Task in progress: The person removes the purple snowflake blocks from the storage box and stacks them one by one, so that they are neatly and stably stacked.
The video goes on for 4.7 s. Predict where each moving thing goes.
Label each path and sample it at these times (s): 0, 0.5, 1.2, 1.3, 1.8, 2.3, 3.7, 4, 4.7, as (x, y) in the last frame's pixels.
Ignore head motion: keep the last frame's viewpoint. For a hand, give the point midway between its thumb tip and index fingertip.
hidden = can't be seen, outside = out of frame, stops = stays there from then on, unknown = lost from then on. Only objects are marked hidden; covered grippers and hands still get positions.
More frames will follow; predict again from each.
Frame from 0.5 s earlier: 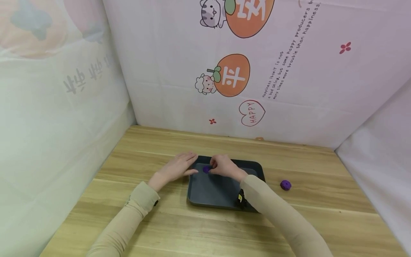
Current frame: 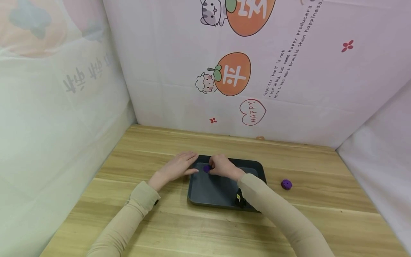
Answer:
purple snowflake block: (207, 168) (207, 169) (207, 170) (207, 170) (208, 170) (208, 170) (214, 172) (219, 172) (239, 169)
right hand: (213, 169) (211, 169) (211, 170) (212, 170) (212, 170) (212, 170) (220, 172) (225, 171) (246, 169)

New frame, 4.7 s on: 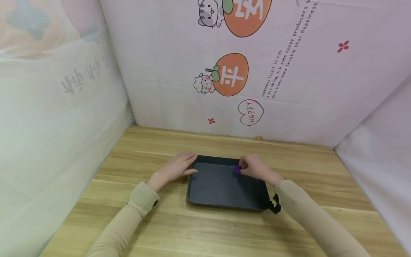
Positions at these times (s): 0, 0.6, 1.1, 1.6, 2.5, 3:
purple snowflake block: (237, 168) (253, 169) (267, 170) (278, 175) (285, 181) (285, 182)
right hand: (244, 169) (260, 170) (273, 172) (285, 178) (294, 183) (294, 183)

